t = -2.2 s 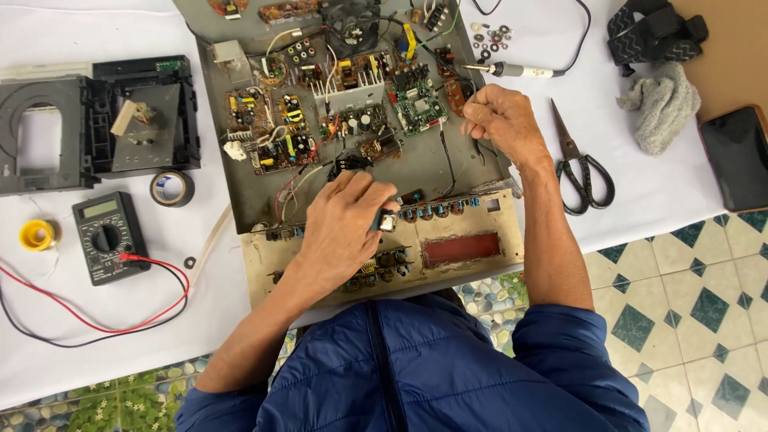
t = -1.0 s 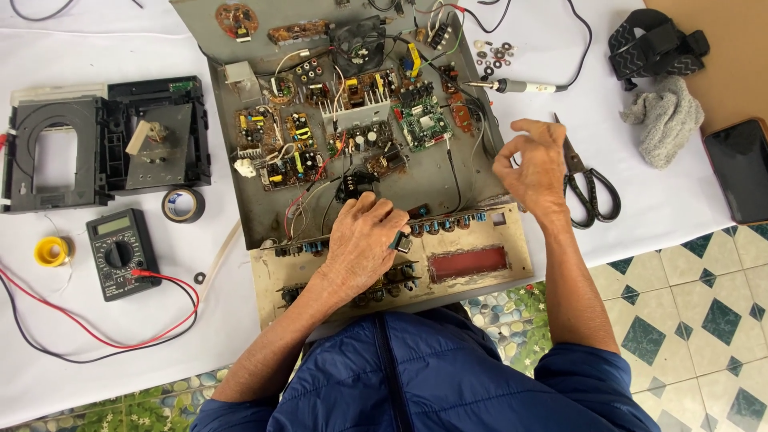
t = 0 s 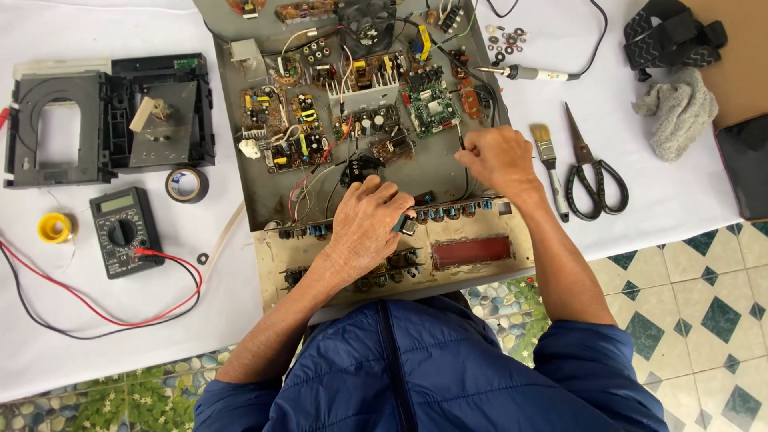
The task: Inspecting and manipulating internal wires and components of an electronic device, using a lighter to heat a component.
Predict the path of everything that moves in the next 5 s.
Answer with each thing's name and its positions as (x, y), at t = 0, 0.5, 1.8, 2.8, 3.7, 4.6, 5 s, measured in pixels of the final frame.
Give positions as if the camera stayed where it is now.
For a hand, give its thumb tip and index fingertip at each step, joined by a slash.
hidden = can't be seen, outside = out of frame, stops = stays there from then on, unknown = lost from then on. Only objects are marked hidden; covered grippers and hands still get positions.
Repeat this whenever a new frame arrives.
blue lighter: (403, 224) (399, 229) (396, 186) (393, 179) (381, 170) (397, 179) (399, 181)
thin black audio cable: (467, 182) (470, 171) (456, 154) (430, 170) (427, 170) (428, 169) (432, 165)
green circuit board: (431, 109) (442, 99) (449, 98) (447, 107) stops
small blue and black USB module: (424, 198) (415, 176) stops
left hand: (393, 232)/(403, 211) (402, 226)/(395, 219) (402, 185)/(407, 190) (414, 172)/(413, 183) (405, 166)/(409, 181) (423, 182)/(415, 181) (416, 179)/(416, 178)
right hand: (458, 157)/(468, 155) (481, 105)/(475, 115) (501, 104)/(486, 104) (432, 167)/(432, 162) (432, 166)/(429, 166) (435, 151)/(436, 157) (440, 155)/(438, 149)

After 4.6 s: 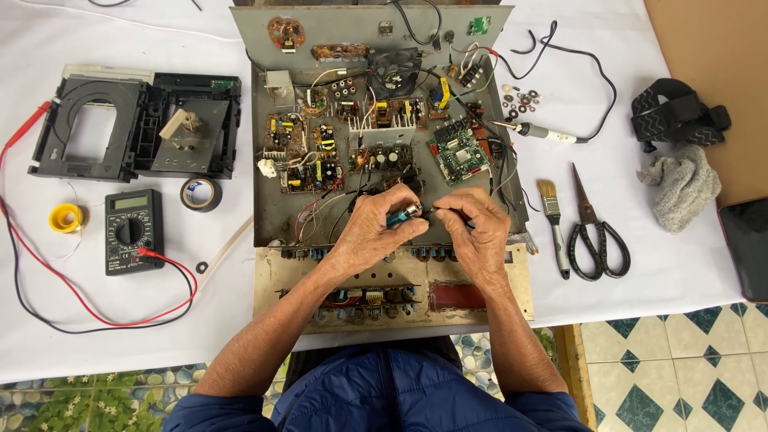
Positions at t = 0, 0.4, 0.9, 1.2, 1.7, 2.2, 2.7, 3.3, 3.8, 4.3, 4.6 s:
thin black audio cable: (433, 210) (437, 207) (467, 195) (451, 198) (425, 221) (425, 224) (423, 219) (424, 223) (424, 217) (423, 212) (424, 209)
left hand: (427, 222)/(419, 220) (421, 219)/(421, 217) (412, 227)/(413, 222) (411, 227)/(416, 219) (406, 228)/(419, 223) (418, 224)/(419, 224) (416, 218)/(416, 218) (417, 221)/(415, 222) (417, 219)/(417, 219) (408, 222)/(415, 220) (406, 220)/(414, 217)
right hand: (441, 194)/(442, 200) (446, 198)/(445, 193) (476, 194)/(472, 192) (456, 202)/(459, 198) (425, 222)/(426, 214) (431, 217)/(434, 211) (425, 216)/(426, 216) (429, 218)/(433, 213) (428, 216)/(429, 221) (427, 209)/(429, 210) (430, 204)/(430, 209)

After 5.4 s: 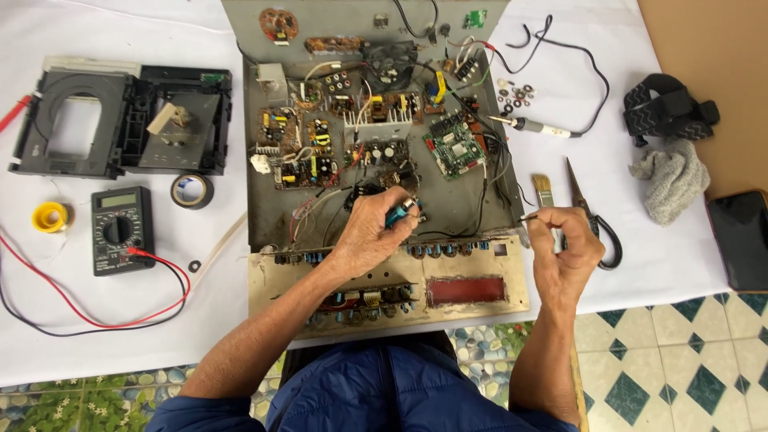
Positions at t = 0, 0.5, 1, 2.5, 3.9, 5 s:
thin black audio cable: (462, 235) (463, 235) (463, 232) (433, 234) (421, 219) (425, 234)
right hand: (534, 217)/(536, 221) (551, 219)/(547, 219) (546, 220)/(539, 219) (435, 216)/(428, 202) (427, 205)/(424, 206) (428, 196)/(424, 182)

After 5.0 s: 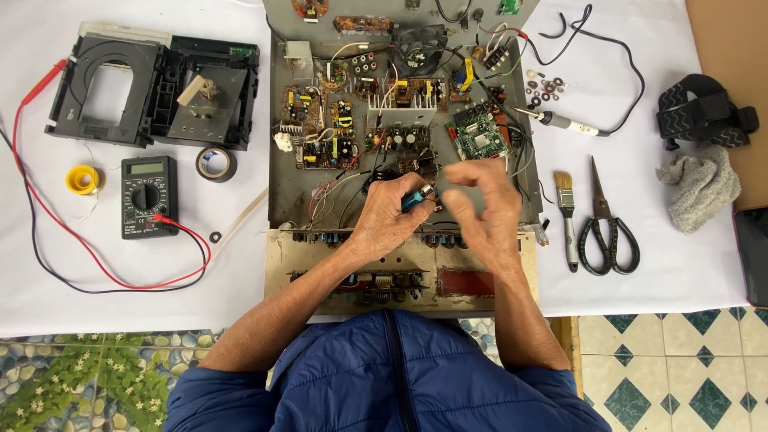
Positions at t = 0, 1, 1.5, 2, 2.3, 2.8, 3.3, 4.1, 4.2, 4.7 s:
blue lighter: (415, 198) (502, 192) (491, 194) (485, 183) (479, 185) (473, 182) (471, 184) (467, 185) (462, 188) (462, 180)
right hand: (450, 184)/(447, 169) (485, 196)/(474, 183) (489, 194)/(475, 191) (472, 174)/(469, 194) (457, 190)/(457, 173) (454, 186)/(450, 178) (458, 187)/(450, 180) (451, 193)/(445, 185) (449, 204)/(440, 190) (454, 186)/(444, 182)

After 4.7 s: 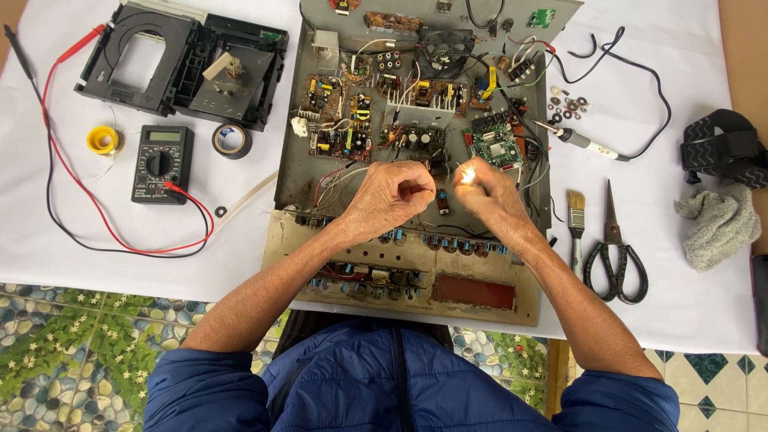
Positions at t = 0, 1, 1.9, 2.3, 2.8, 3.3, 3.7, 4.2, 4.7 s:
blue lighter: (470, 182) (446, 207) (471, 201) (468, 198) (464, 208) (471, 198) (527, 178) (516, 188) (474, 199)
left hand: (429, 194)/(431, 198) (421, 175)/(429, 169) (431, 220)/(441, 228) (429, 209)/(431, 219) (423, 206)/(426, 216) (423, 206)/(428, 213) stops
right hand: (461, 188)/(452, 183) (440, 220)/(434, 202) (457, 214)/(453, 194) (451, 211)/(450, 190) (455, 221)/(450, 200) (457, 210)/(452, 192) (508, 187)/(505, 165) (479, 193)/(482, 183) (440, 200)/(445, 192)

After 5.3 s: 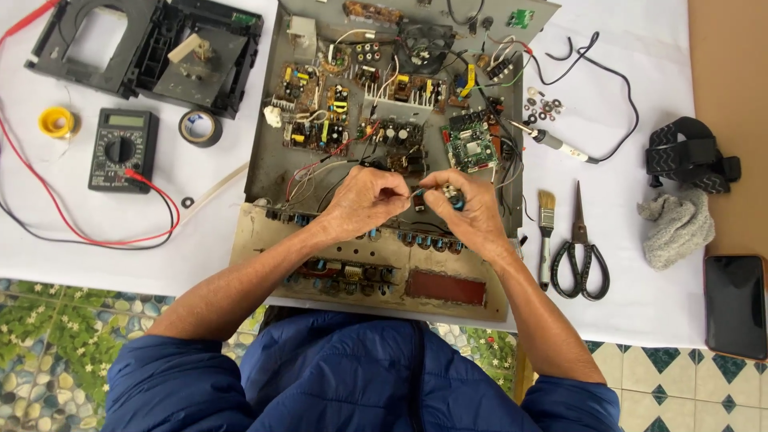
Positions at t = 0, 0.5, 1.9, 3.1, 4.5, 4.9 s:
blue lighter: (454, 197) (446, 188) (439, 195) (437, 198) (447, 195) (447, 197)
thin black audio cable: (432, 224) (430, 227) (423, 225) (413, 221) (422, 224) (423, 225)
right hand: (423, 192)/(422, 184) (415, 183)/(416, 184) (410, 182)/(415, 192) (412, 195)/(412, 195) stops

